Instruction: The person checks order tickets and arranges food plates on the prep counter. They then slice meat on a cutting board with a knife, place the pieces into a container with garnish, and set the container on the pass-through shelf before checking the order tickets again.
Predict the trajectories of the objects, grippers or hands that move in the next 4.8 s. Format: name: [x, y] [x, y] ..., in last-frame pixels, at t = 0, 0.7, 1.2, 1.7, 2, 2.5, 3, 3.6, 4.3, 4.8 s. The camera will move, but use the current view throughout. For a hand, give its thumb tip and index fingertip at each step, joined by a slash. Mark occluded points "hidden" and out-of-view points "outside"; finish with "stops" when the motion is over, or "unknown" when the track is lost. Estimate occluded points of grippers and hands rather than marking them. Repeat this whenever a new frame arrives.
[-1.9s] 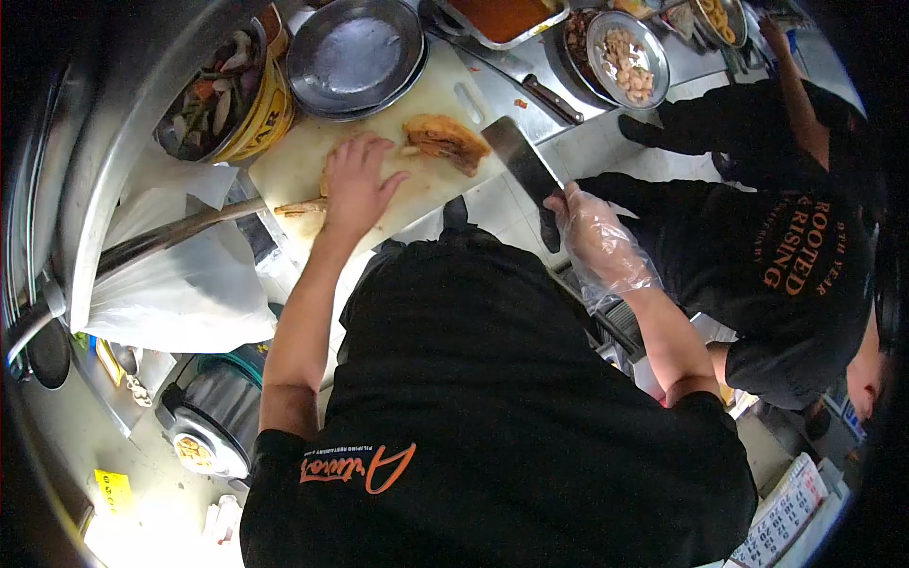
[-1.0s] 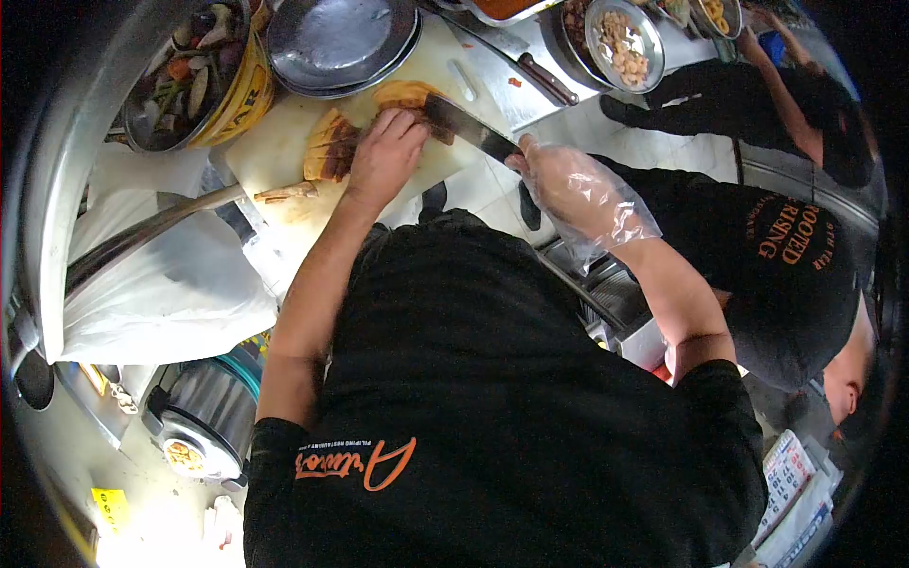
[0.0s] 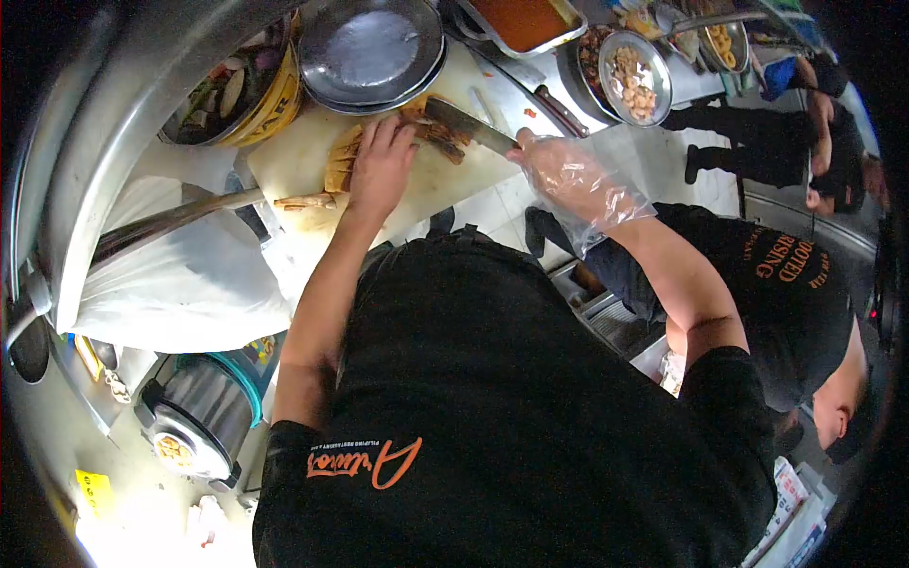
steel cleaver: [472, 126] [470, 138] [523, 137] [495, 146] [474, 155] [446, 155] [433, 165] [501, 95] [491, 98] [491, 98]
crispy pork belly slab: [423, 116] [436, 108] [454, 115] [448, 149] [441, 150] [436, 153] [440, 150] [440, 154] stops
dark pork rib strip: [440, 142] [362, 160] stops
left hand: [413, 148]/[411, 130] [357, 191]/[348, 181] [447, 120]/[448, 102] [436, 168]/[438, 136] [424, 170]/[417, 143] [408, 193]/[397, 163] [411, 191]/[399, 171] [473, 174]/[485, 150] [547, 237]/[561, 266] [481, 362]/[488, 356]
right hand: [515, 156]/[533, 153] [519, 168]/[518, 162] [548, 187]/[559, 190] [547, 187]/[544, 193] [509, 190]/[520, 180] [488, 188]/[496, 174] [476, 200]/[491, 186] [542, 149]/[548, 126] [494, 329]/[530, 297] [430, 467]/[439, 456]

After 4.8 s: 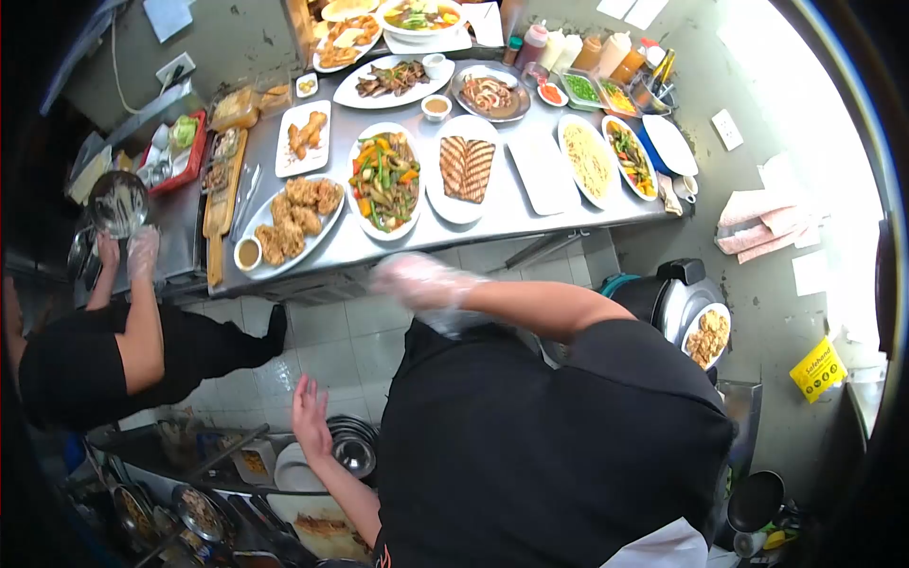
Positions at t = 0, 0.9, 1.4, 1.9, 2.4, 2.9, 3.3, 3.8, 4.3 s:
crispy pork belly slab: [321, 527] [321, 527] [321, 527] [329, 532] [336, 537] [341, 551] [375, 507] [363, 486] [366, 503]
white rectangular plate: [543, 172] [542, 149] [299, 262] [334, 526] [372, 539] [376, 544] [387, 518] [380, 493] [381, 510]
small white dish of yellow relish: hidden [527, 128] [259, 273] [324, 548] [382, 558] [391, 561] [412, 537] [407, 511] [407, 528]
left hand: [305, 396]/[302, 378] [435, 230]/[441, 223] [306, 309]/[309, 298] [361, 542]/[360, 532] [397, 546]/[396, 529] [392, 545]/[390, 531] [407, 520]/[408, 507] [392, 490]/[389, 478] [396, 507]/[390, 491]
right hand: [392, 287]/[380, 287] [586, 170]/[588, 179] [345, 224]/[359, 223] [302, 508]/[283, 509] [327, 530]/[335, 542] [341, 548]/[353, 561] [327, 534]/[336, 548] [364, 536]/[390, 545] [341, 545]/[373, 560]

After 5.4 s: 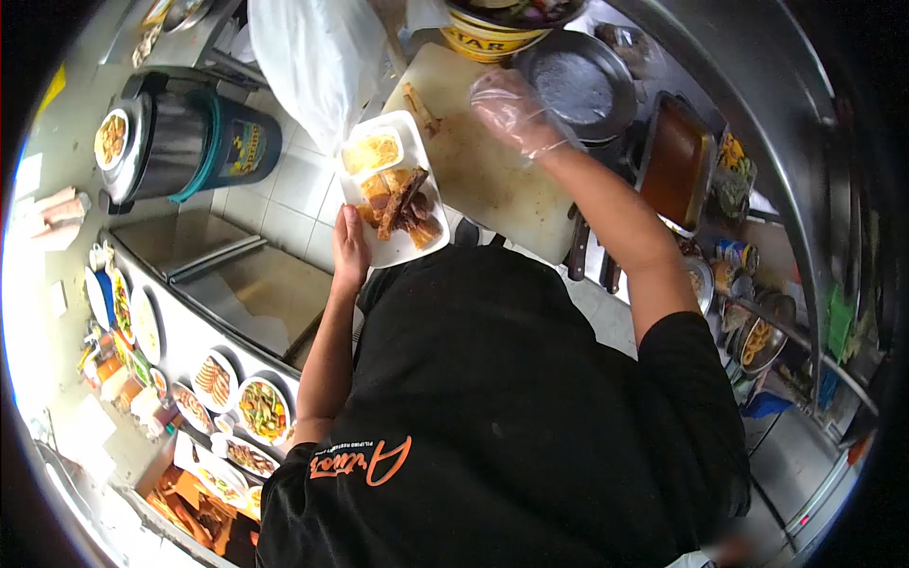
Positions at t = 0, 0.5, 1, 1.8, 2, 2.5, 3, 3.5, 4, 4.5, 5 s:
crispy pork belly slab: [412, 224] [388, 216] [379, 210] [245, 279] [217, 278] [157, 272] [130, 251] [131, 269] [136, 334] [155, 391] [134, 394]
bunch of chopped pork slices: [384, 189] [366, 182] [359, 178] [244, 248] [221, 246] [168, 242] [145, 229] [137, 259] [145, 327] [171, 376] [159, 381]
dark pork rib strip: [401, 202] [386, 193] [380, 184] [263, 248] [240, 244] [176, 245] [147, 249] [152, 273] [161, 339] [189, 387] [172, 390]
pale pork bone: [419, 108] [419, 108] [456, 119] [299, 161] [306, 105] hidden hidden hidden hidden hidden hidden
small pork slice: [483, 97] [406, 217] [402, 205] [290, 256] [267, 250] [206, 233] [173, 226] [150, 250] [162, 309] [182, 358] [165, 365]
white rectangular plate: [392, 190] [376, 186] [372, 187] [256, 247] [232, 244] [177, 238] [149, 234] [147, 256] [154, 322] [179, 372] [169, 378]
small white dish of yellow relish: [371, 152] [347, 156] [337, 158] [216, 243] [197, 238] [146, 240] [132, 255] [120, 269] [133, 342] [161, 393] [155, 400]
left hand: [348, 204]/[368, 206] [334, 207]/[355, 209] [329, 207]/[349, 210] [229, 285]/[247, 272] [209, 283]/[225, 273] [158, 273]/[174, 263] [132, 269]/[147, 256] [136, 292]/[144, 277] [152, 360]/[156, 344] [179, 408]/[182, 395] [161, 409]/[165, 396]
right hand: [490, 109]/[469, 91] [406, 155]/[397, 132] [465, 132]/[479, 127] [315, 167]/[325, 167] [313, 119]/[324, 114] [149, 235]/[139, 244] [119, 243]/[116, 252] [112, 265]/[109, 254] [116, 299]/[120, 295] [122, 342]/[125, 339] [118, 353]/[119, 352]

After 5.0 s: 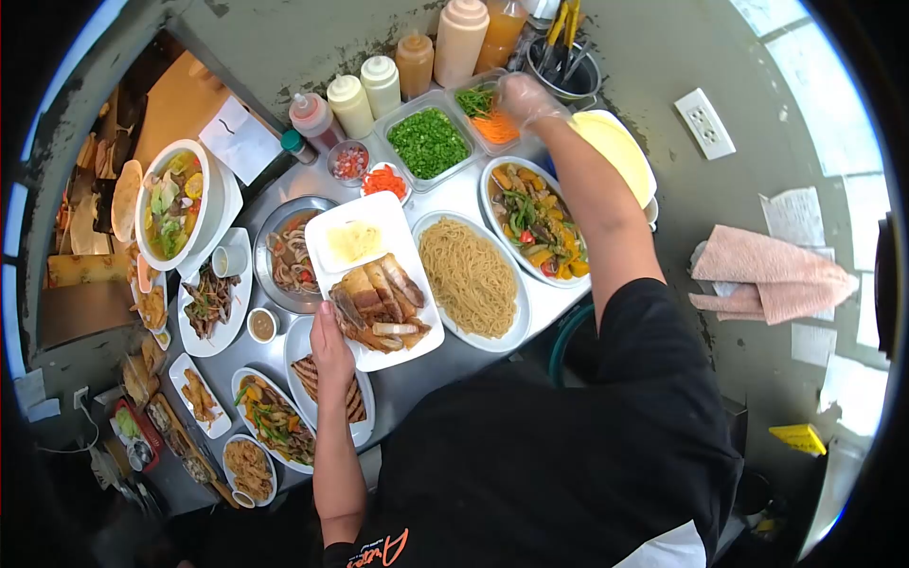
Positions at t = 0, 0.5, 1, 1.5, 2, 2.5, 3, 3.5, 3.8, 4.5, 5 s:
crispy pork belly slab: [381, 328] [432, 243] [444, 205] [382, 300] [179, 270] [127, 153] [154, 119] hidden hidden hidden hidden
bunch of chopped pork slices: [376, 288] [428, 202] [442, 166] [347, 255] [149, 253] [115, 145] hidden hidden hidden hidden hidden
dark pork rib strip: [348, 307] [396, 216] [403, 175] [330, 290] [147, 272] hidden hidden hidden hidden hidden hidden
small pork slice: [395, 329] [445, 237] [455, 197] [389, 288] hidden hidden hidden hidden hidden hidden hidden
white rectangular plate: [374, 281] [422, 202] [431, 164] [356, 244] [166, 238] [129, 145] [157, 114] [169, 122] stops
small white dish of yellow relish: [351, 240] [396, 167] [398, 116] [336, 176] [192, 159] hidden hidden hidden hidden [166, 107] [166, 107]
pinch of carrot and green garnish: [496, 116] [514, 69] [437, 162] [362, 257] [157, 250] [114, 148] hidden hidden hidden hidden hidden
left hand: [322, 304]/[344, 297] [373, 210]/[392, 218] [379, 172]/[393, 176] [296, 299]/[321, 281] [133, 307]/[151, 276] [214, 429]/[218, 408] [202, 439]/[210, 413] [183, 441]/[193, 416] [173, 437]/[180, 412] [56, 352]/[47, 341] [64, 392]/[61, 369]
right hand: [505, 95]/[504, 94] [520, 67]/[521, 69] [455, 142]/[439, 134] [431, 284]/[411, 272] [192, 262]/[191, 250] [141, 141]/[143, 142] [173, 107]/[172, 110] [198, 80]/[198, 83] [204, 75]/[205, 78] [183, 114]/[189, 113] [192, 247]/[213, 246]

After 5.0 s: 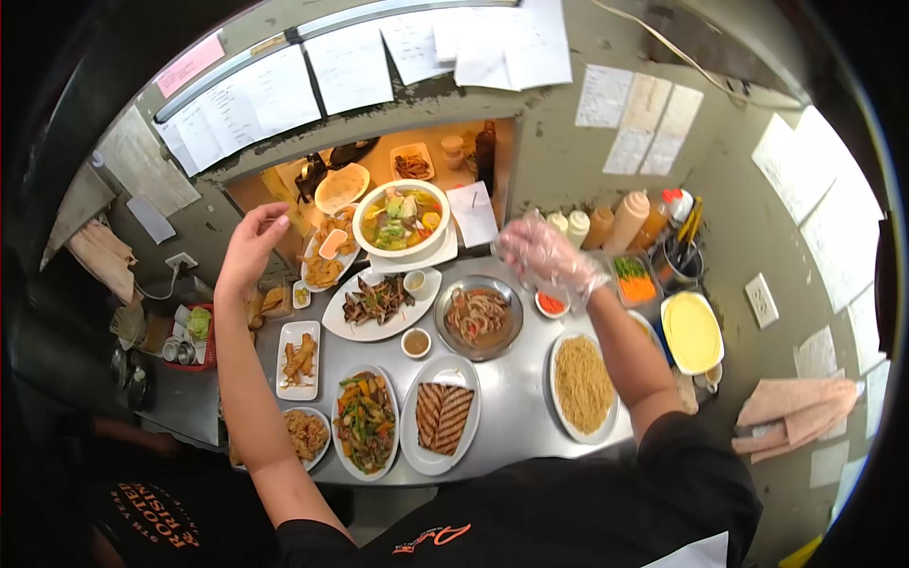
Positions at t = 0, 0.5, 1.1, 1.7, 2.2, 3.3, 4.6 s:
left hand: [285, 219]/[287, 209] [236, 201]/[242, 195] [205, 169]/[207, 166] [180, 137]/[184, 135] [187, 136]/[191, 133] [188, 133]/[172, 144] [187, 132]/[187, 131]
right hand: [505, 238]/[503, 248] [479, 187]/[484, 204] [371, 259]/[383, 266] [244, 133]/[245, 138] [224, 156]/[235, 151] [226, 153]/[228, 150] [234, 130]/[236, 134]

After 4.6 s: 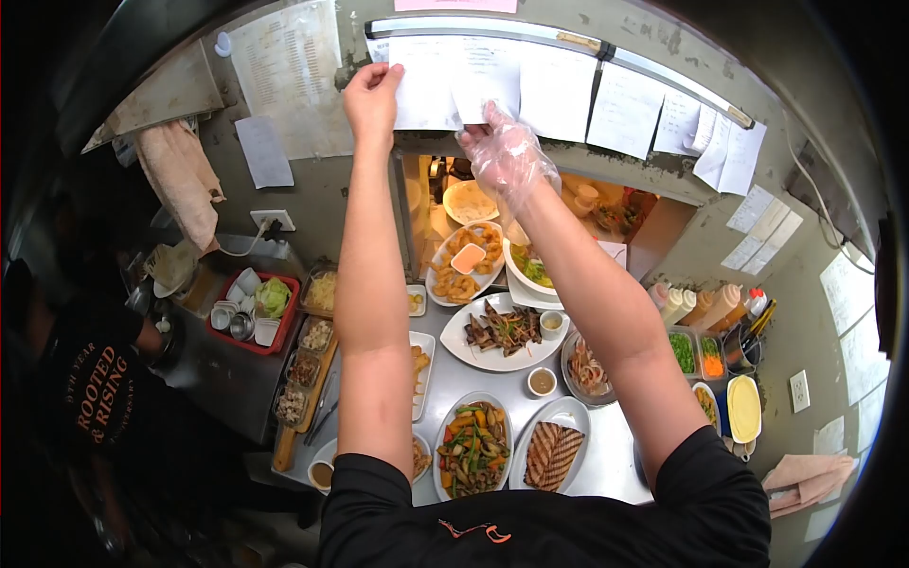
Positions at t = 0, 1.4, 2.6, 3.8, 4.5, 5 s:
white paper order ticket: [486, 80] [483, 86] [627, 359] hidden hidden hidden
left hand: [401, 68]/[393, 67] [403, 81]/[403, 79] [600, 303]/[594, 293] [689, 383]/[678, 371] [605, 252]/[602, 245] [620, 244]/[622, 245]
right hand: [485, 102]/[480, 106] [454, 145]/[462, 126] [643, 374]/[638, 373] unknown

